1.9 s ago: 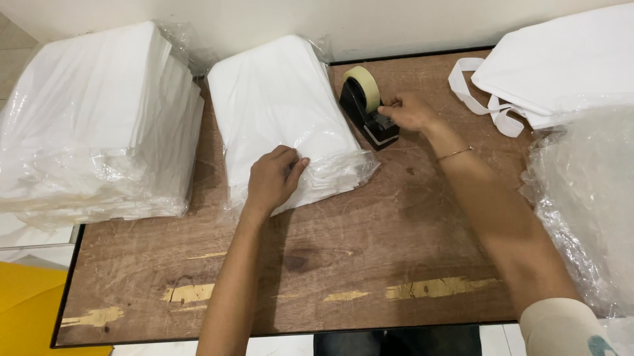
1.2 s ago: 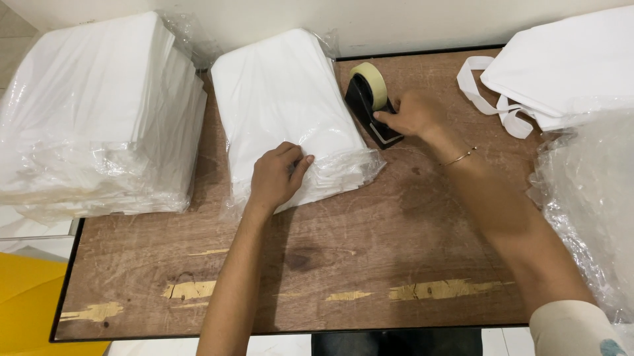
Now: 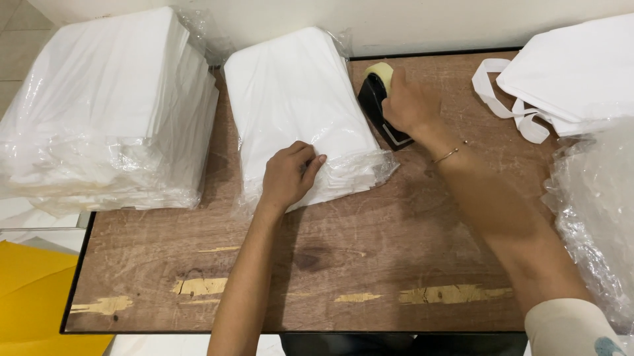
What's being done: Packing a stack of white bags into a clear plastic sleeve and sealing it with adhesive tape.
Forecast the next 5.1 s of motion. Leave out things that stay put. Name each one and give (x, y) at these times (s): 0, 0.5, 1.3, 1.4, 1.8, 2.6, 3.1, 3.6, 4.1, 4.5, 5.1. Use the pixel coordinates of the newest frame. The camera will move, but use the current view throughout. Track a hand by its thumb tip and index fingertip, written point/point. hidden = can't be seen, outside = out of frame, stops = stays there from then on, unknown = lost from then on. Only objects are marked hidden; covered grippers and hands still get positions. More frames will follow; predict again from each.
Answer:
black tape dispenser with tape roll: (381, 104) (388, 105) (389, 109) (391, 110) (392, 114) (392, 118) (393, 118) (475, 88) stops
right hand: (393, 98)/(399, 87) (400, 96)/(402, 90) (420, 111)/(433, 101) (422, 114)/(435, 104) (429, 118)/(445, 116) (431, 131)/(442, 141) (406, 146)/(439, 115) (468, 114)/(515, 103) (464, 107)/(515, 97) (358, 119)/(372, 117) (349, 126)/(359, 126)

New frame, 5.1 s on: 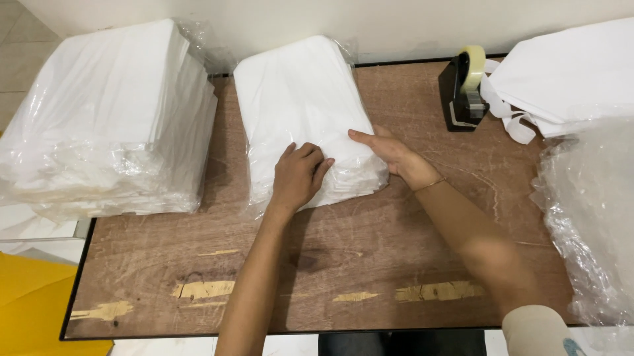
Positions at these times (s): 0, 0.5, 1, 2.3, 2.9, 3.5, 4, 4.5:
small stack of white bags in clear plastic sleeve: (307, 124) (387, 120) stops
left hand: (332, 160)/(324, 168) (409, 160)/(398, 165) (413, 161)/(401, 166) stops
right hand: (344, 131)/(354, 131) (430, 131)/(430, 137) (440, 134)/(436, 142) (448, 132)/(439, 136) (495, 104)/(502, 112) (486, 103)/(499, 99) (492, 117)/(496, 121) (487, 120)/(492, 120)

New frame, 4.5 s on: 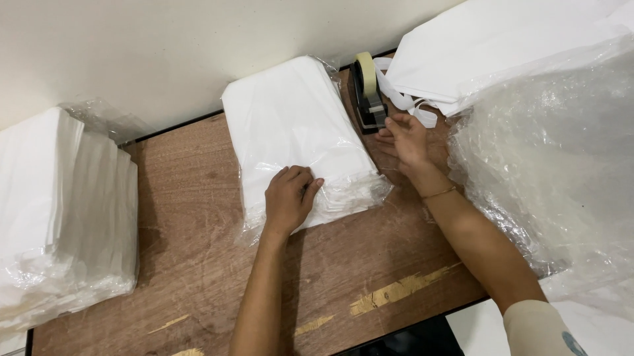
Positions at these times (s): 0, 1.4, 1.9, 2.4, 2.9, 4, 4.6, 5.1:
strip of clear adhesive tape: (378, 120) (380, 124) (379, 131) (380, 126) (379, 131) (383, 147) (399, 149) (370, 154)
right hand: (386, 119)/(393, 116) (385, 124)/(390, 128) (380, 127)/(385, 131) (380, 125)/(382, 134) (378, 131)/(383, 131) (384, 146)/(386, 144) (399, 150)/(396, 147) (355, 189)/(365, 157)

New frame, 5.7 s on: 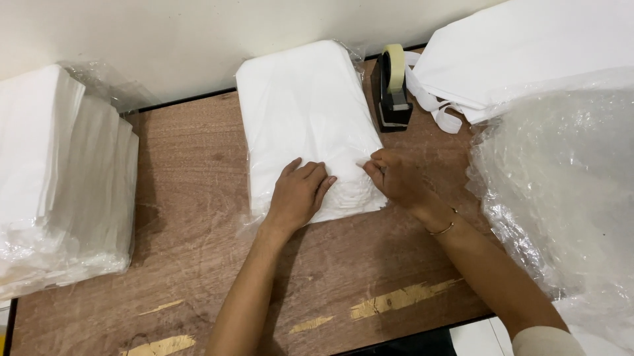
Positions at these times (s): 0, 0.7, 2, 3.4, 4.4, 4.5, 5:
strip of clear adhesive tape: (365, 162) (367, 146) (383, 163) (382, 162) (375, 153) stops
left hand: (335, 178)/(326, 182) (367, 181)/(359, 170) (358, 171)/(355, 177) (359, 170)/(354, 177) (359, 172)/(355, 177) (359, 172)/(356, 176) (367, 184)/(368, 174)
right hand: (367, 164)/(373, 160) (366, 151)/(375, 145) (375, 188)/(369, 175) (371, 181)/(370, 170) (364, 157)/(364, 158) stops

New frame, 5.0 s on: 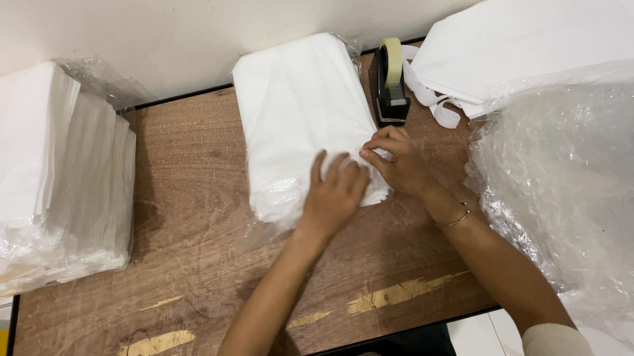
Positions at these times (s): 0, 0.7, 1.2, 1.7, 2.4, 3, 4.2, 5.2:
small stack of white bags in clear plastic sleeve: (307, 126) (312, 132) (312, 133) (314, 138) (316, 135) (318, 137) (315, 132) (311, 128)
strip of clear adhesive tape: (371, 147) (387, 132) (395, 193) (394, 197) (396, 195) (403, 196) (404, 169) (397, 145)
left hand: (363, 181)/(364, 170) (389, 205)/(378, 171) (387, 201)/(371, 175) (380, 213)/(373, 184) (349, 240)/(351, 207) (303, 239)/(300, 234) (287, 217)/(284, 221) (279, 190)/(282, 201)
right hand: (362, 151)/(362, 151) (388, 126)/(382, 129) (396, 202)/(404, 167) (389, 210)/(392, 203) (394, 211)/(394, 200) (391, 202)/(403, 199) (391, 178)/(391, 184) (384, 158)/(405, 143)

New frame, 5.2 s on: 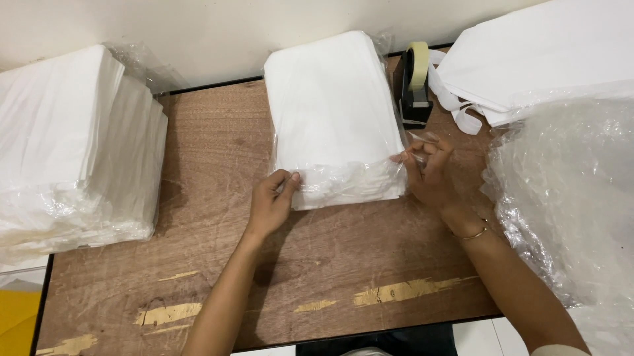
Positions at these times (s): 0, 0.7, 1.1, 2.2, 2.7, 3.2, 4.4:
strip of clear adhesive tape: (416, 143) (410, 139) (413, 139) (408, 144) (409, 137) (423, 122) (402, 148)
left hand: (298, 177)/(300, 188) (301, 179)/(288, 178) (364, 195)/(349, 168) (366, 163)/(355, 167) (360, 162)/(370, 156) (360, 168)/(386, 160) (359, 169)/(384, 159)
right hand: (402, 156)/(424, 142) (397, 151)/(415, 136) (400, 150)/(419, 134) (394, 154)/(410, 137) (396, 148)/(415, 128) (399, 150)/(425, 119) (391, 171)/(395, 151)

